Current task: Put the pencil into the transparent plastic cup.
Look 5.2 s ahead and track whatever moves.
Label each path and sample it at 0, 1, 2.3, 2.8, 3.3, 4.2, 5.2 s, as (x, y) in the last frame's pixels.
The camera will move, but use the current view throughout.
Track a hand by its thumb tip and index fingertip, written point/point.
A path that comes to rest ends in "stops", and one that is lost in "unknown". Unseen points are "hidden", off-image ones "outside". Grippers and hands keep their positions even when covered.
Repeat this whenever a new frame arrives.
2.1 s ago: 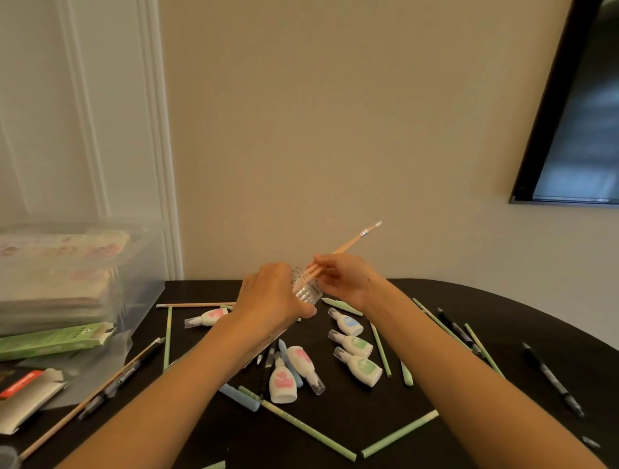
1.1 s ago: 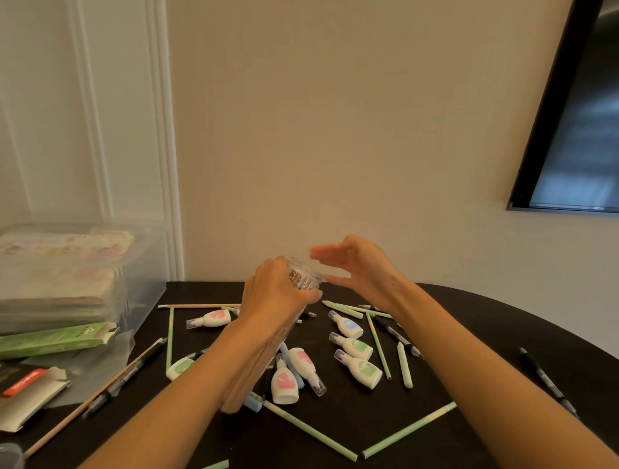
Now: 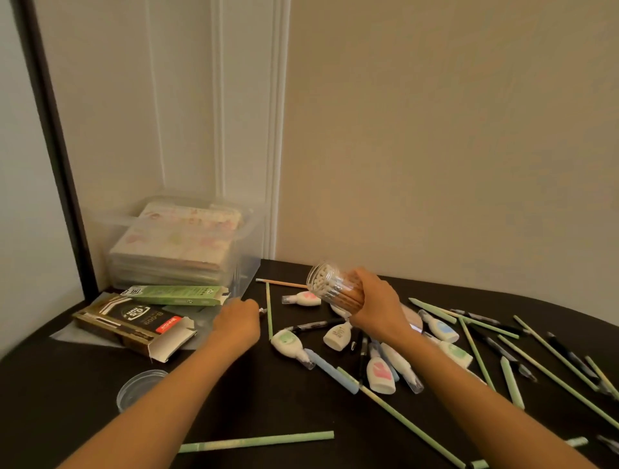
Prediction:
clear plastic pencil cup: (360, 298) (380, 279) (426, 280) (447, 306) (484, 329) stops
wooden pencil with eraser: (259, 311) (284, 285) (332, 274) (370, 278) (379, 258) (383, 260) (419, 266)
wooden pencil with eraser: (285, 283) (285, 283) hidden (377, 262) (370, 248) (370, 247) (415, 250)
left hand: (247, 317)/(248, 308) (297, 270)/(291, 268) (352, 271)/(355, 264) (371, 243)/(365, 217) (342, 231)/(360, 237) (345, 232)/(351, 231) (382, 232)/(402, 238)
right hand: (343, 317)/(343, 276) (368, 292)/(368, 260) (410, 293)/(413, 255) (434, 325)/(428, 281) (467, 338)/(452, 296) (462, 342)/(456, 298) (456, 335)/(459, 291)

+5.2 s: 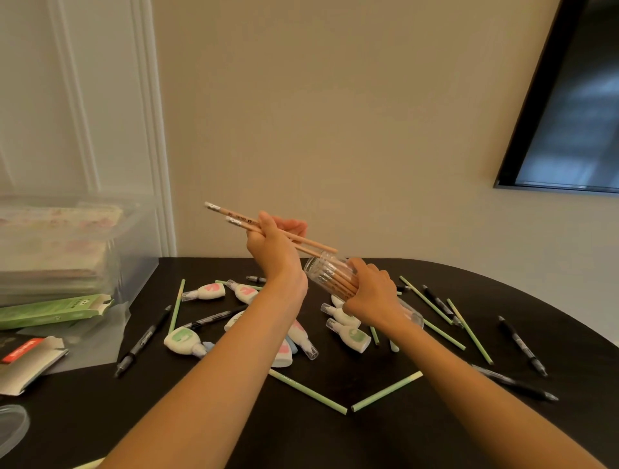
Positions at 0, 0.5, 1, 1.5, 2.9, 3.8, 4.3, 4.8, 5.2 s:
clear plastic pencil cup: (362, 292) (357, 290) (361, 280) (308, 304) (277, 320) (319, 306) stops
round clear plastic lid: (11, 428) (11, 428) (11, 428) (11, 428) (215, 288) (263, 281) stops
wooden pencil with eraser: (271, 227) (253, 235) hidden hidden hidden hidden hidden hidden hidden
left hand: (261, 214)/(279, 218) (248, 223)/(240, 219) (310, 223)/(289, 209) (259, 226)/(266, 241) (208, 312)/(197, 272) (277, 274)/(271, 278) (279, 285)/(281, 270) (279, 275)/(278, 282) (276, 301)/(281, 273)
right hand: (342, 301)/(344, 261) (337, 299)/(337, 259) (340, 291)/(342, 252) (263, 294)/(282, 257) (247, 336)/(243, 287) (297, 328)/(288, 279) (303, 327)/(290, 276) stops

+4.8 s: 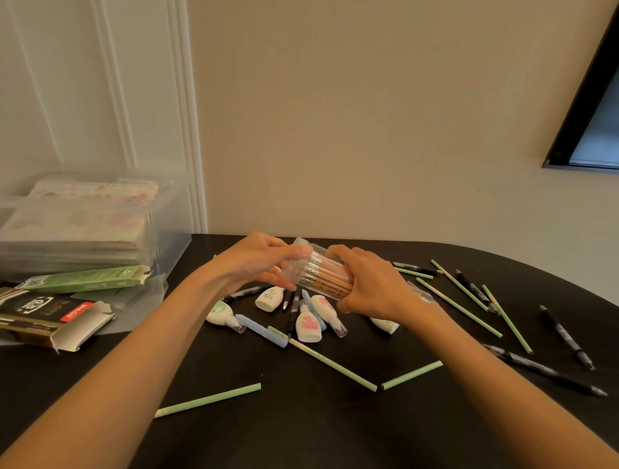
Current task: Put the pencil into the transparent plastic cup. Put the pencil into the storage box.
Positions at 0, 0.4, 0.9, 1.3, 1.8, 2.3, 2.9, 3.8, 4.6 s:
clear plastic pencil cup: (358, 282) (356, 285) (353, 287) (356, 303) (278, 218) (203, 171) (132, 196) (105, 164) (104, 169)
round clear plastic lid: (295, 259) (297, 260) (293, 260) (280, 257) (297, 158) (240, 138) (174, 185) (155, 160) (157, 169)
left hand: (312, 251)/(309, 259) (309, 277)/(313, 250) (308, 244)/(300, 269) (293, 242)/(300, 260) (228, 183)/(227, 195) (166, 166)/(164, 146) (104, 174)/(112, 157) (133, 134)/(140, 128) (132, 261)/(112, 263)
right hand: (331, 302)/(323, 247) (333, 305)/(321, 251) (327, 307)/(315, 254) (324, 322)/(295, 278) (269, 180)/(273, 188) (211, 127)/(253, 128) (151, 171)/(151, 153) (183, 156)/(190, 147) (200, 274)/(201, 268)

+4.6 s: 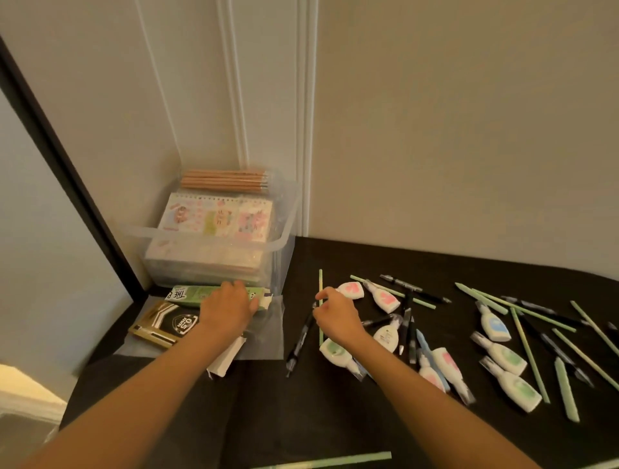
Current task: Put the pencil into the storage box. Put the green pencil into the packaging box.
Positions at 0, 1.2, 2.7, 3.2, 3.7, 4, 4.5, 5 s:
green pencil packaging box: (217, 296) (352, 341) (372, 409) (285, 404) (318, 396) (339, 412) (329, 398) (330, 402)
green pencil: (324, 461) (324, 461) (324, 461) (329, 461) (445, 420) (467, 416) (459, 426) (472, 431)
green pencil: (449, 434) (449, 434) (449, 434) (449, 434) (449, 434) (449, 434) (456, 441) (468, 421)
left hand: (258, 291)/(239, 287) (448, 355)/(433, 351) (480, 392)/(453, 342) (381, 370)/(345, 331) (408, 367)/(382, 331) (425, 386)/(402, 346) (411, 376)/(393, 339) (418, 386)/(399, 346)
right hand: (317, 308)/(315, 296) (445, 319)/(400, 323) (464, 397)/(462, 395) (365, 462)/(355, 429) (451, 437)/(457, 442) (476, 429)/(471, 439) (458, 449)/(467, 447) (472, 409)/(497, 453)

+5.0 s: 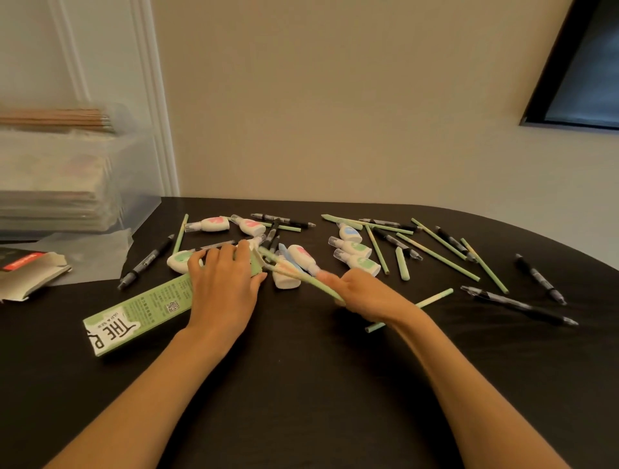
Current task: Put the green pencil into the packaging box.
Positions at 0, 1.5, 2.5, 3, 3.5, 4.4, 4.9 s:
green pencil packaging box: (172, 300) (232, 296) (226, 296) (226, 300) (259, 296) stops
green pencil: (309, 280) (358, 237) (338, 254) hidden hidden hidden hidden
green pencil: (308, 277) (363, 238) (342, 259) hidden hidden hidden hidden
green pencil: (416, 307) (416, 307) (416, 307) (416, 307) (408, 311) (421, 260) (385, 240)
left hand: (265, 263)/(245, 231) (313, 301)/(305, 258) (319, 282)/(300, 241) (316, 277)/(299, 237) (348, 269)/(325, 234) (341, 262)/(324, 231) (341, 265)/(327, 236)
right hand: (313, 267)/(336, 299) (306, 255)/(308, 264) (354, 235)/(340, 239) (326, 248)/(309, 251) (421, 297)/(418, 291) (417, 273)/(418, 271) (377, 255)/(381, 253)

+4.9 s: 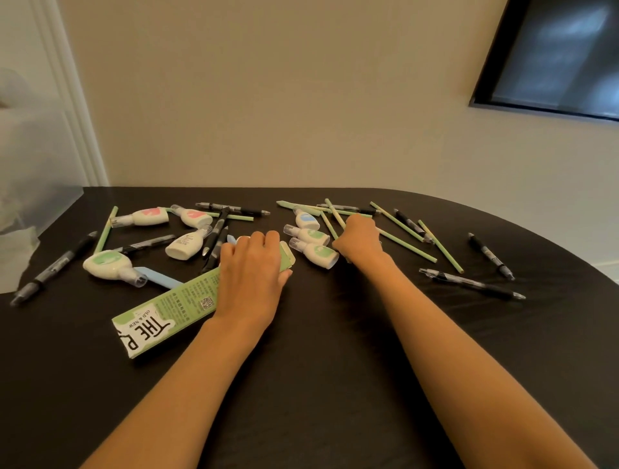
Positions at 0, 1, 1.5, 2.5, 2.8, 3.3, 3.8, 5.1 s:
green pencil packaging box: (203, 298) (180, 303) (212, 298) (204, 306) (194, 307) (203, 301) (278, 257) (258, 258)
green pencil: (343, 225) (350, 239) (340, 238) hidden hidden hidden hidden hidden
green pencil: (330, 227) (353, 234) (341, 238) (297, 244) (288, 245) hidden hidden hidden
green pencil: (441, 246) (441, 246) (441, 246) (441, 246) (441, 246) (441, 246) hidden (419, 192)
green pencil: (401, 243) (401, 243) (401, 243) (401, 243) (401, 243) (401, 243) (401, 243) (420, 197)
left hand: (296, 255)/(279, 224) (280, 264)/(261, 229) (318, 274)/(298, 231) (304, 264)/(279, 225) (293, 259)/(267, 227) (303, 254)/(279, 229) (356, 226)/(333, 205) (352, 244)/(327, 211)
right hand: (335, 241)/(339, 239) (338, 225)/(326, 249) (307, 229)/(299, 244) (310, 232)/(302, 222) (311, 227)/(294, 231) (314, 224)/(284, 248) (403, 241)/(405, 242) (405, 190)/(403, 200)

